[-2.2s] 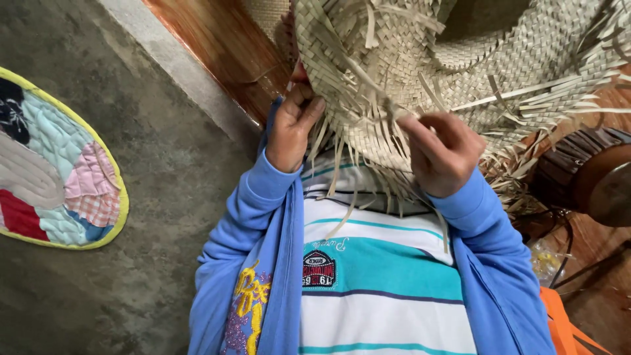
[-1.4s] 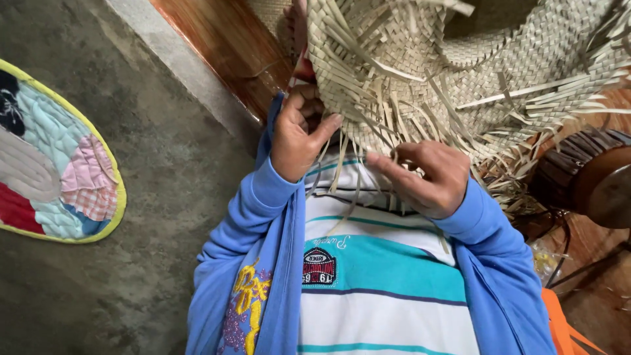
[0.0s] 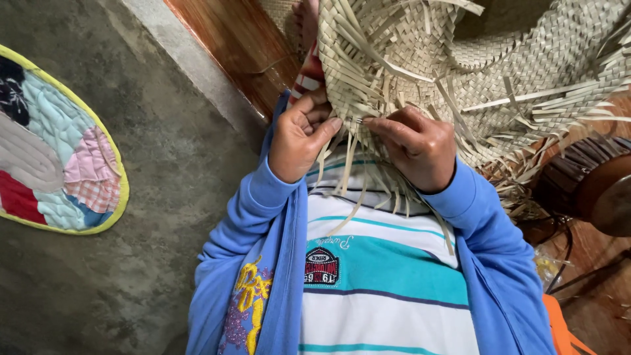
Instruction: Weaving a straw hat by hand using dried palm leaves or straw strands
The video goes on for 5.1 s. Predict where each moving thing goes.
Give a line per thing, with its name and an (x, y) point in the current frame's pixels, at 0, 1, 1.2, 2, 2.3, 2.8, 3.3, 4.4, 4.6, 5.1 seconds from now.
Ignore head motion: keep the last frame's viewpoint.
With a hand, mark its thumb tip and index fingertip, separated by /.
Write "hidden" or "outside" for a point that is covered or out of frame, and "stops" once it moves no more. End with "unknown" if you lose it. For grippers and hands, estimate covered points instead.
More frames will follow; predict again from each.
left hand: (341, 122)/(338, 101) (339, 122)/(349, 116) (328, 119)/(335, 104) (339, 150)/(349, 146) (336, 184)/(345, 181) (336, 122)/(332, 119) (338, 123)/(334, 118) (345, 116)/(330, 96) (342, 116)/(339, 115) (341, 115)/(337, 119)
right hand: (383, 125)/(369, 125) (370, 123)/(365, 122) (363, 126)/(367, 121) (368, 122)/(365, 119) (369, 119)/(366, 116) (369, 121)/(366, 121) (369, 120)/(367, 121) (369, 125)/(366, 122) (371, 126)/(361, 119) (388, 134)/(363, 121)

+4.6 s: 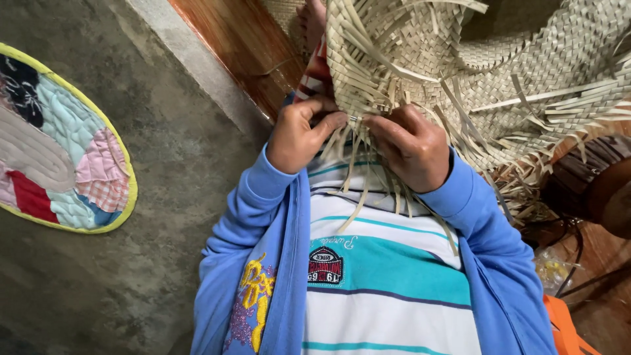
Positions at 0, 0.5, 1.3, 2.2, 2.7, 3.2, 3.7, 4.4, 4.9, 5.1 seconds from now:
thin metal weaving pin: (357, 117) (359, 118) (384, 120) (423, 140) (372, 124) (365, 126) (358, 122) (350, 123) stops
left hand: (346, 117)/(343, 116) (345, 116)/(341, 120) (345, 106)/(337, 117) (341, 104)/(333, 106) (341, 111)/(334, 109) (351, 121)/(340, 108) (340, 120)/(342, 110) (343, 128)/(349, 117) (337, 127)/(346, 129) (342, 147)/(346, 148)
right hand: (375, 127)/(364, 119) (391, 134)/(367, 122) (415, 142)/(397, 127) (447, 153)/(439, 151) (405, 140)/(387, 131) (394, 131)/(377, 131) (390, 128)/(370, 125) (376, 125)/(365, 128) (371, 124)/(370, 124) (368, 125)/(370, 124)

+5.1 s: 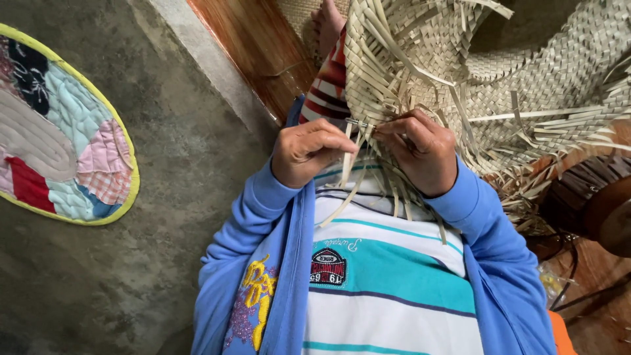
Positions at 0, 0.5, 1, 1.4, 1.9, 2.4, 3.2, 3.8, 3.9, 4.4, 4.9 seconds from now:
thin metal weaving pin: (361, 123) (361, 125) (362, 126) (365, 126) (367, 128) (366, 125) (412, 138) (378, 128) (379, 128) (373, 131) (369, 128)
left hand: (351, 149)/(355, 150) (348, 131)/(346, 129) (352, 128)/(348, 123) (355, 120)/(339, 129) (359, 122)/(346, 110) (350, 123)/(350, 121) (349, 115)/(347, 117) (349, 111)/(347, 115) (349, 110)/(346, 115) (362, 124)/(347, 115) (356, 127)/(351, 114)
right hand: (377, 129)/(379, 128) (376, 129)/(379, 128) (376, 129)/(379, 128) (374, 129)/(377, 128) (378, 131)/(377, 130) (391, 134)/(376, 125) (433, 150)/(417, 146) (407, 139)/(395, 134) (407, 138)/(394, 134) (400, 139)/(389, 136) (397, 138)/(382, 131)

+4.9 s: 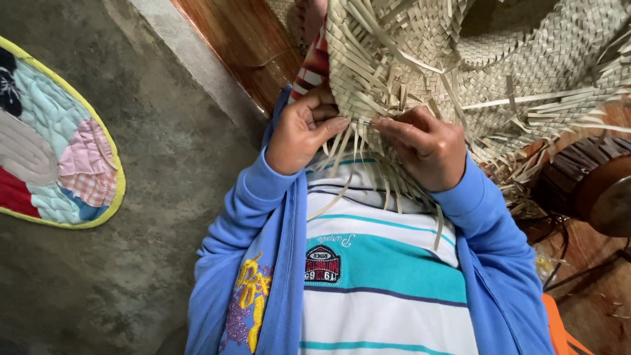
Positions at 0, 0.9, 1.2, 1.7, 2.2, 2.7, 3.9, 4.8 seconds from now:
woven straw hat: (468, 66) (467, 68) (469, 69) (467, 69) (469, 64) (469, 51) (478, 65) (478, 64)
thin metal weaving pin: (363, 120) (355, 122) (356, 121) (361, 126) (353, 121) (345, 116) (358, 114) (353, 116)
left hand: (349, 119)/(344, 106) (342, 124)/(344, 121) (341, 121)/(344, 115) (343, 127)/(348, 122) (345, 126)/(340, 104) (332, 122)/(335, 121) (344, 113)/(340, 109) (344, 111)/(337, 103)
right hand: (392, 130)/(376, 124) (393, 132)/(369, 126) (387, 128)/(370, 126) (386, 127)/(378, 129) (372, 127)/(371, 118) (361, 121)/(366, 114) (368, 122)/(374, 114) (366, 122)/(373, 119)

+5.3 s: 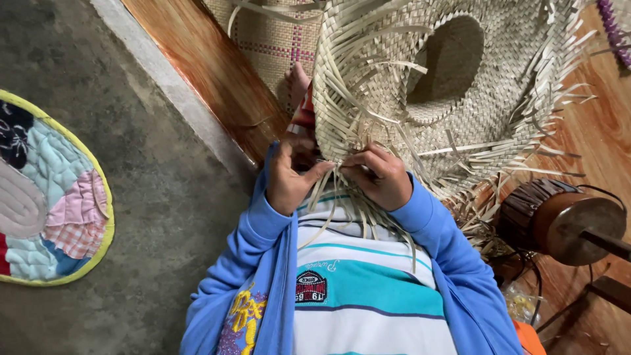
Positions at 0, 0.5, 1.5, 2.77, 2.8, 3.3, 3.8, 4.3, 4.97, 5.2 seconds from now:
thin metal weaving pin: (337, 165) (333, 158) (350, 162) (344, 162) (344, 162) (342, 164) (335, 161) (329, 163) stops
left hand: (332, 164)/(310, 147) (330, 155)/(325, 157) (320, 146)/(317, 155) (320, 149)/(318, 153) (320, 149)/(318, 153) (334, 160)/(320, 153) (323, 165)/(322, 156) (325, 167)/(327, 154) (324, 171)/(331, 171) (330, 197)/(335, 197)
right hand: (344, 167)/(347, 165) (340, 162)/(341, 158) (378, 177)/(356, 164) (368, 174)/(353, 167) (368, 175)/(353, 167) (366, 174)/(354, 169) (361, 171)/(349, 166) (345, 165)/(340, 163) stops

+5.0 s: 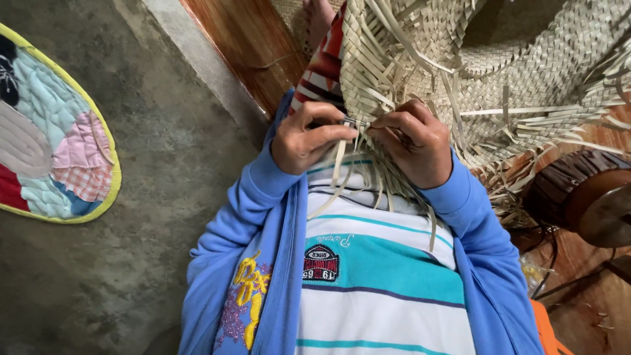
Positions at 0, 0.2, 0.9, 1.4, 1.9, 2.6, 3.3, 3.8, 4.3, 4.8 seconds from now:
thin metal weaving pin: (357, 122) (356, 121) (358, 122) (358, 121) (366, 127) (368, 126) (393, 124) (384, 124) (373, 124) (373, 124)
left hand: (349, 133)/(357, 135) (354, 168)/(359, 168) (347, 126)/(344, 123) (349, 122)/(339, 111) (359, 122)/(340, 106) (354, 120)/(349, 121) (344, 102)/(338, 105) (350, 98)/(344, 104) (342, 103)/(335, 104) (352, 116)/(337, 99)
right hand: (373, 124)/(375, 123) (372, 124)/(375, 123) (371, 127)/(376, 124) (370, 126)/(374, 124) (373, 130)/(375, 127) (404, 143)/(380, 130) (430, 147)/(406, 135) (414, 156)/(400, 161) (400, 134)/(386, 130) (403, 137)/(390, 132)

